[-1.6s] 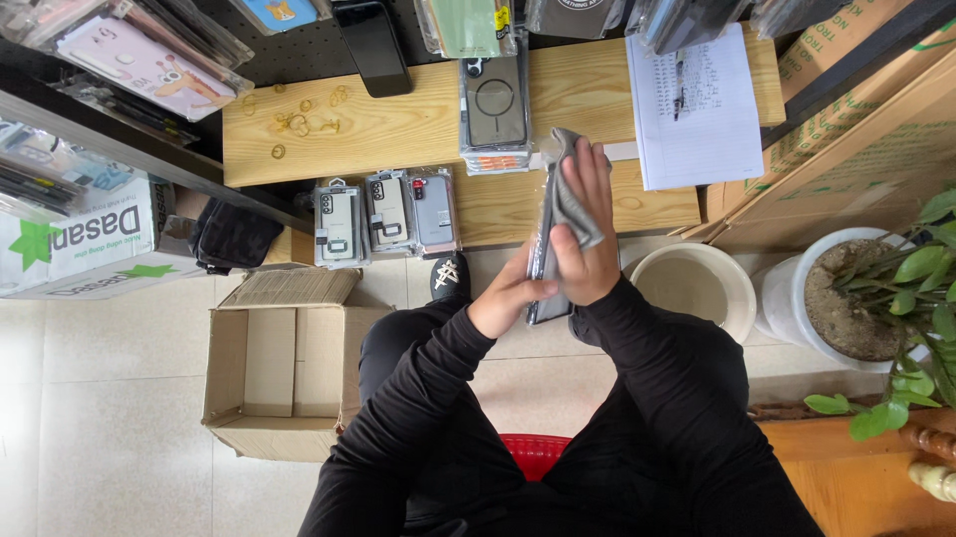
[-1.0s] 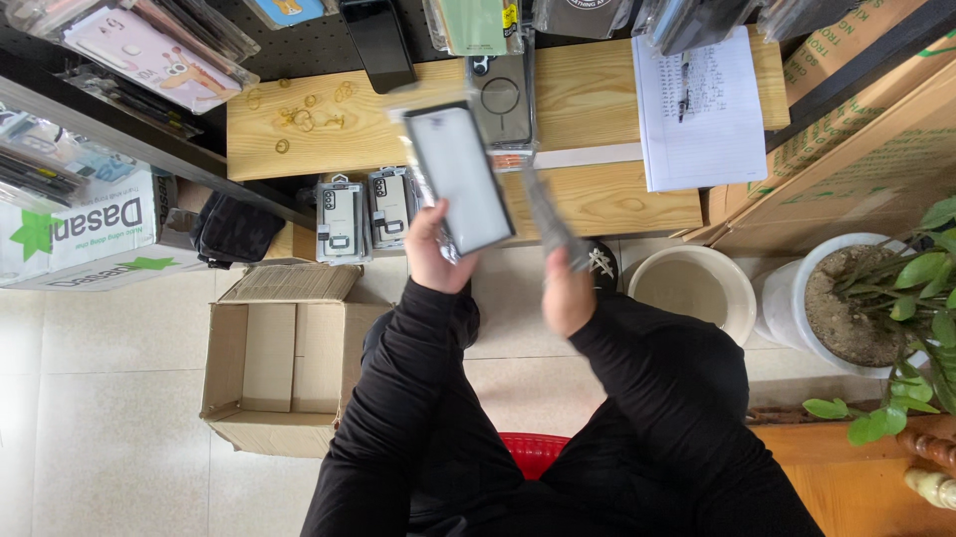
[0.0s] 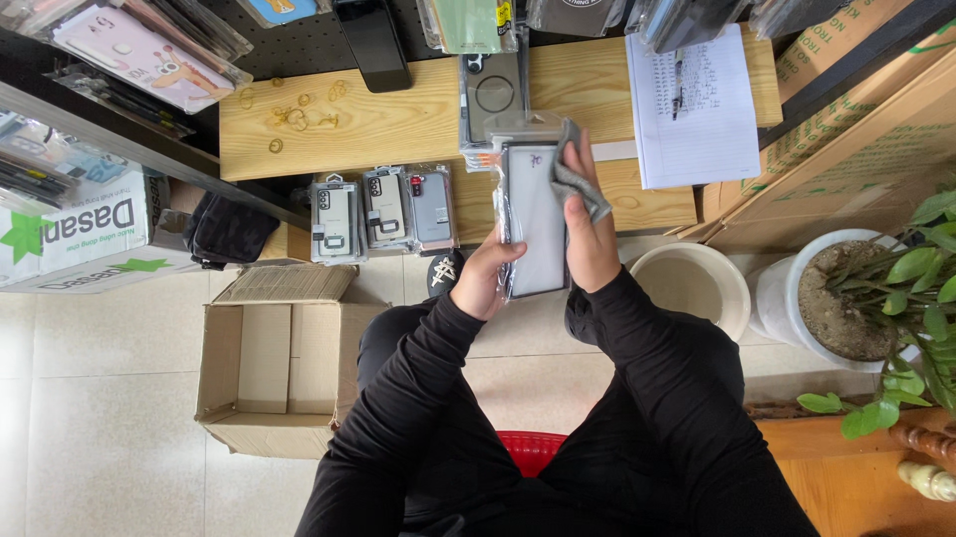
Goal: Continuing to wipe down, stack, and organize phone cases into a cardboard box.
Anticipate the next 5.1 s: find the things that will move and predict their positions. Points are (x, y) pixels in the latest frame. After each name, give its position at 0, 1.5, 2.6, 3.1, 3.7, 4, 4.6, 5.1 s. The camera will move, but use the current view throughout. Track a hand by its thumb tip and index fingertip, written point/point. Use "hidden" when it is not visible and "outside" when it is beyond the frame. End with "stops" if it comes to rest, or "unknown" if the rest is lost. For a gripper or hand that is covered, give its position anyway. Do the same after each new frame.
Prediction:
gray cleaning cloth: (577, 179) (611, 170) (565, 193) (600, 182) (476, 241) (513, 248) (482, 251) (560, 198)
black phone case in clear plastic sleeve: (533, 216) (574, 257) (545, 259) (516, 202) (446, 178) (416, 173) (486, 177) (544, 251)
left hand: (521, 250)/(529, 209) (569, 273)/(573, 221) (546, 246)/(555, 207) (491, 205)/(513, 180) (409, 183)/(458, 163) (380, 179)/(425, 151) (455, 194)/(505, 196) (541, 252)/(562, 224)
right hand: (575, 204)/(570, 151) (611, 183)/(606, 143) (568, 234)/(554, 171) (624, 144)/(610, 134) (482, 297)/(457, 262) (536, 241)/(509, 218) (465, 319)/(449, 263) (541, 245)/(549, 178)

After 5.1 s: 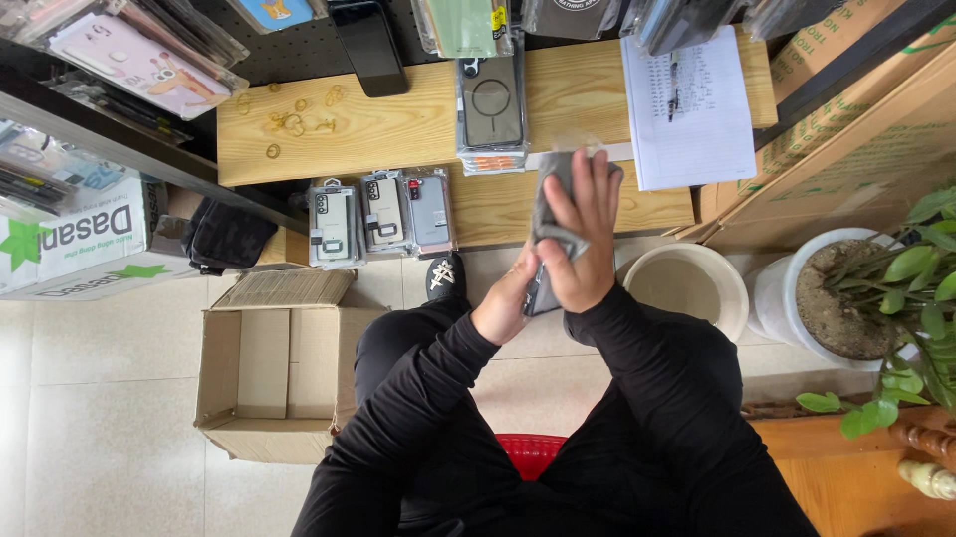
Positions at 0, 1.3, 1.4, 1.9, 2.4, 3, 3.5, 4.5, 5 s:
gray cleaning cloth: (559, 201) (528, 194) (520, 202) (539, 206) (506, 219) (516, 214) (550, 208) (559, 196) (511, 217)
black phone case in clear plastic sleeve: (544, 254) (511, 262) (511, 268) (514, 260) (508, 299) (513, 296) (503, 274) (518, 276) (522, 301)
left hand: (541, 255)/(561, 227) (520, 255)/(528, 215) (518, 245)/(526, 231) (522, 260)/(530, 216) (521, 253)/(518, 209) (515, 265)/(525, 252) (500, 259)/(498, 187) (515, 269)/(526, 192) (530, 256)/(530, 201)
right hand: (540, 248)/(548, 182) (523, 245)/(506, 211) (515, 261)/(495, 219) (538, 218)/(534, 189) (495, 287)/(480, 240) (506, 267)/(487, 237) (556, 221)/(542, 197) (551, 205)/(547, 197) (507, 275)/(483, 239)

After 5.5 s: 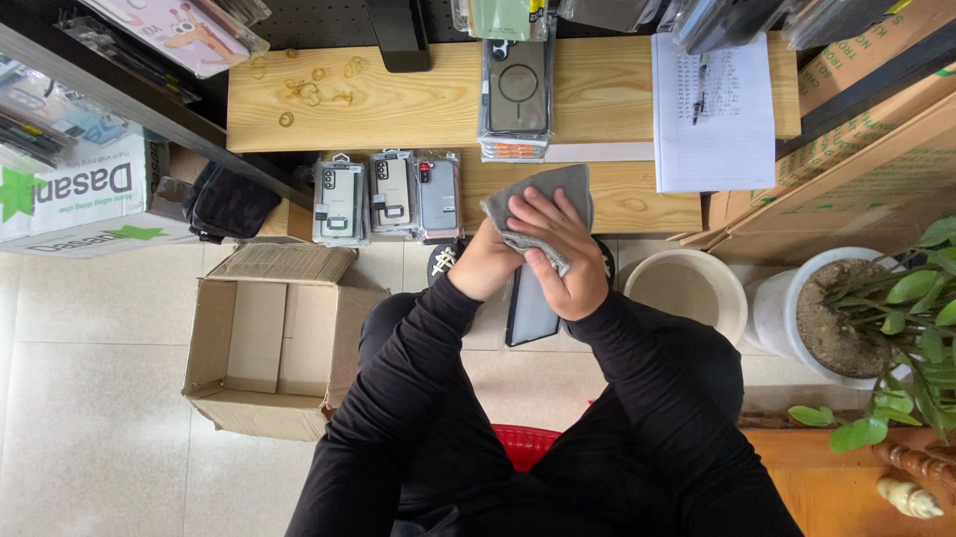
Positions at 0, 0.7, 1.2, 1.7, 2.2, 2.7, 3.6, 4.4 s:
gray cleaning cloth: (538, 209) (580, 205) (547, 204) (579, 189) (593, 189) (549, 206) (546, 210) (581, 203)
black phone case in clear plastic sleeve: (530, 295) (516, 253) (520, 279) (535, 268) (528, 265) (526, 277) (495, 208) (501, 188)
left hand: (546, 254)/(557, 209) (515, 242)/(516, 167) (531, 244)/(555, 197) (531, 266)/(555, 190) (532, 235)/(533, 181) (534, 244)/(537, 186) (458, 172)/(466, 161) (489, 185)/(479, 148)
right hand: (528, 255)/(506, 228) (612, 210)/(598, 211) (532, 239)/(528, 201) (577, 197)/(569, 188) (602, 220)/(585, 180) (554, 243)/(531, 207) (543, 228)/(537, 200) (598, 213)/(586, 204)

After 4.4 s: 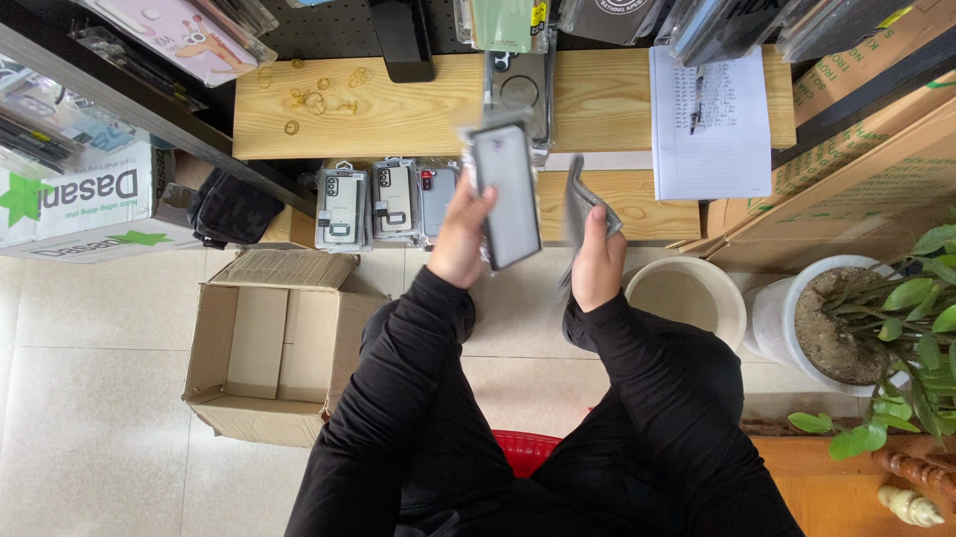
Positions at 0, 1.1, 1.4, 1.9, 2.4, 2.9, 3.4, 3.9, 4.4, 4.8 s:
gray cleaning cloth: (583, 209) (501, 237) (539, 256) (609, 98) (600, 127) stops
black phone case in clear plastic sleeve: (505, 194) (444, 161) (424, 158) (462, 170) (471, 165) (470, 166) (472, 167) (521, 91) (515, 104) (524, 101)
stack of packaged phone cases: (518, 92) (518, 92) (518, 92) (518, 92) (518, 92) (518, 92) (518, 92) (518, 92) (515, 116) (524, 112)
left hand: (493, 190)/(483, 155) (407, 161)/(413, 140) (384, 160)/(392, 144) (432, 153)/(425, 138) (450, 154)/(439, 139) (455, 161)/(481, 138) (466, 157)/(471, 139) (480, 116)/(475, 115) (491, 129)/(485, 129) (513, 128)/(484, 128)
right hand: (600, 219)/(588, 211) (501, 285)/(480, 258) (586, 210)/(579, 228) (658, 97)/(636, 90) (628, 135)/(622, 142) (612, 125)/(659, 106) (504, 193)/(506, 183) (539, 125)/(560, 110) (536, 138)/(552, 127) (544, 126)/(560, 128)

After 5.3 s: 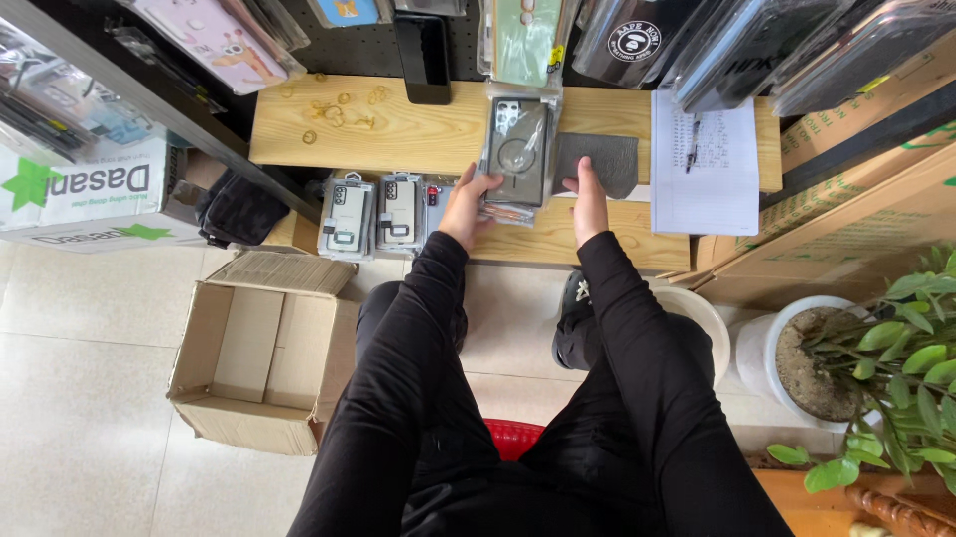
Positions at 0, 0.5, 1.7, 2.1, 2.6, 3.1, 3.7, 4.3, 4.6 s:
black phone case in clear plastic sleeve: (517, 151) (522, 160) (463, 430) (459, 452) (454, 410) (447, 445) (450, 442) stops
stack of packaged phone cases: (517, 163) (523, 171) (419, 444) (422, 460) (452, 443) (463, 473) (485, 467) (476, 462) (483, 458)
left hand: (505, 184)/(476, 171) (519, 198)/(490, 179) (460, 469)/(399, 344) (448, 503)/(385, 365) (441, 377)/(468, 382) (434, 397)/(469, 408) (437, 396)/(474, 406) (441, 389)/(478, 393) (441, 387)/(480, 393)
right hand: (585, 156)/(580, 163) (565, 159)/(553, 161) (425, 460)/(452, 380) (449, 445)/(510, 356) (509, 454)/(542, 377) (522, 484)/(537, 427) (541, 478)/(569, 418) (541, 475)/(511, 454) (550, 478)/(536, 442)

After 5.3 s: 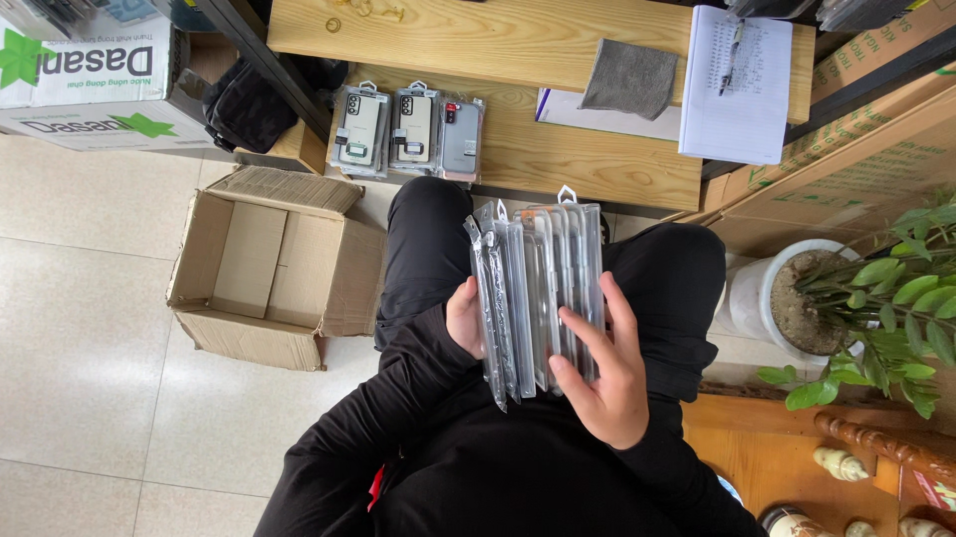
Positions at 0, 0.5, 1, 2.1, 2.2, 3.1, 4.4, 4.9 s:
black phone case in clear plastic sleeve: (488, 316) (493, 317) (493, 317) (495, 318) (495, 318) (491, 289) (612, 232) (638, 240)
stack of packaged phone cases: (538, 298) (533, 295) (539, 298) (538, 296) (536, 295) (490, 238) (579, 212) (595, 212)
left hand: (474, 286)/(513, 285) (481, 288)/(517, 284) (478, 286)/(516, 281) (485, 274)/(519, 280) (484, 276)/(519, 281) (490, 319)/(424, 203) (452, 104)/(451, 92) (499, 181)/(497, 166)
right hand: (558, 360)/(564, 318) (560, 353)/(534, 333) (566, 354)/(543, 331) (525, 369)/(512, 340) (525, 371)/(507, 343) (487, 307)/(516, 200) (627, 242)/(586, 235) (653, 239)/(617, 226)

